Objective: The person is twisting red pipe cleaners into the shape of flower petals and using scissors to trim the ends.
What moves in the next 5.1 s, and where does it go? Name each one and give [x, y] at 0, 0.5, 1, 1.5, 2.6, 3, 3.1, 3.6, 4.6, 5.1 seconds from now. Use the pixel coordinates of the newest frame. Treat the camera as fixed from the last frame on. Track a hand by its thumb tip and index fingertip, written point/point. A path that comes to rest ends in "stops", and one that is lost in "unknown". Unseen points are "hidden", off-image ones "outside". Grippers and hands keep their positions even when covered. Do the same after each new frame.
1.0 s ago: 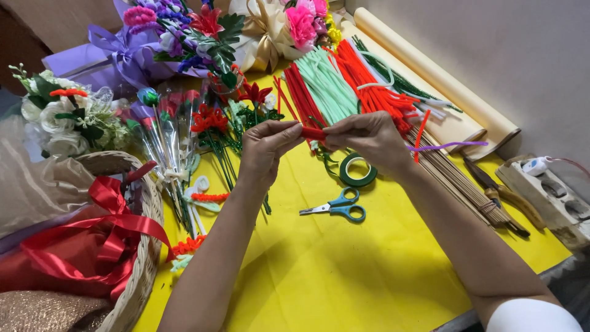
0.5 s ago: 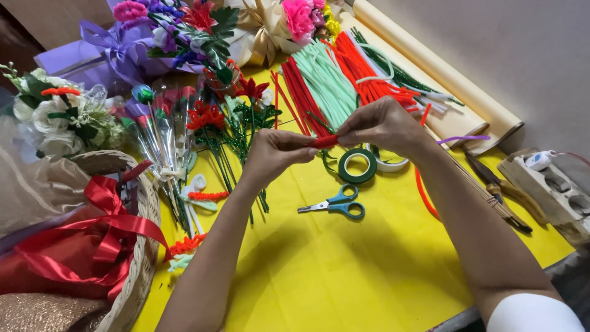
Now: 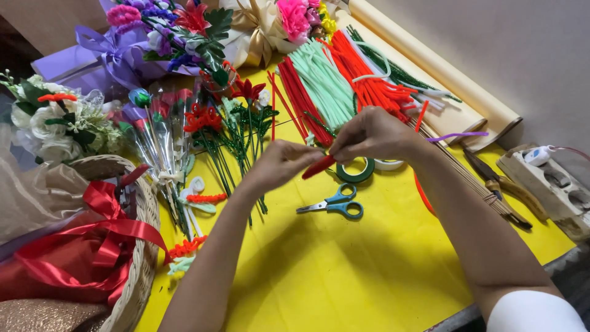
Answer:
red pipe cleaner petal: [319, 166] [319, 187] [313, 182] [317, 187] [317, 193] [329, 171] [328, 161] [318, 190] [313, 186] [310, 185]
left hand: [321, 156]/[323, 152] [334, 177]/[338, 173] [327, 170]/[334, 165] [335, 175]/[339, 171] [338, 188]/[345, 182] [333, 171]/[337, 171] [330, 168]/[334, 164] [337, 179]/[344, 175] [331, 166]/[334, 166] [328, 173]/[334, 168]
right hand: [338, 159]/[330, 151] [337, 169]/[326, 160] [338, 163]/[324, 163] [335, 167]/[331, 164] [341, 176]/[335, 175] [341, 161]/[339, 166] [342, 157]/[334, 146] [341, 169]/[337, 169] [340, 159]/[336, 161] [337, 167]/[328, 165]

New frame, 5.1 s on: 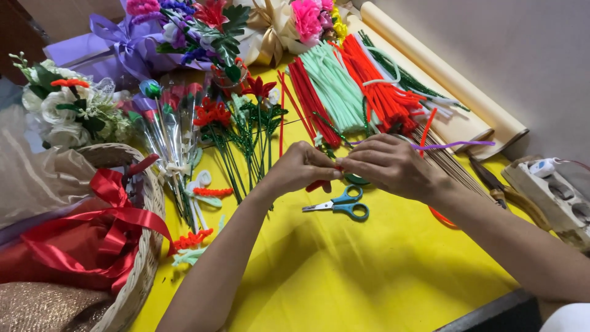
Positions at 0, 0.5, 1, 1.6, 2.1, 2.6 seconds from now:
red pipe cleaner petal: [320, 184] [326, 159] [331, 139] [332, 135] [340, 133] [351, 122]
left hand: [338, 174]/[344, 169] [336, 182]/[337, 186] [337, 160]/[320, 129] [335, 145]/[332, 137] [353, 150]/[347, 141] [356, 139]/[354, 134]
right hand: [349, 168]/[340, 165] [343, 182]/[339, 184] [344, 153]/[342, 150] [336, 151]/[331, 150] [352, 149]/[350, 148] [356, 144]/[348, 145]

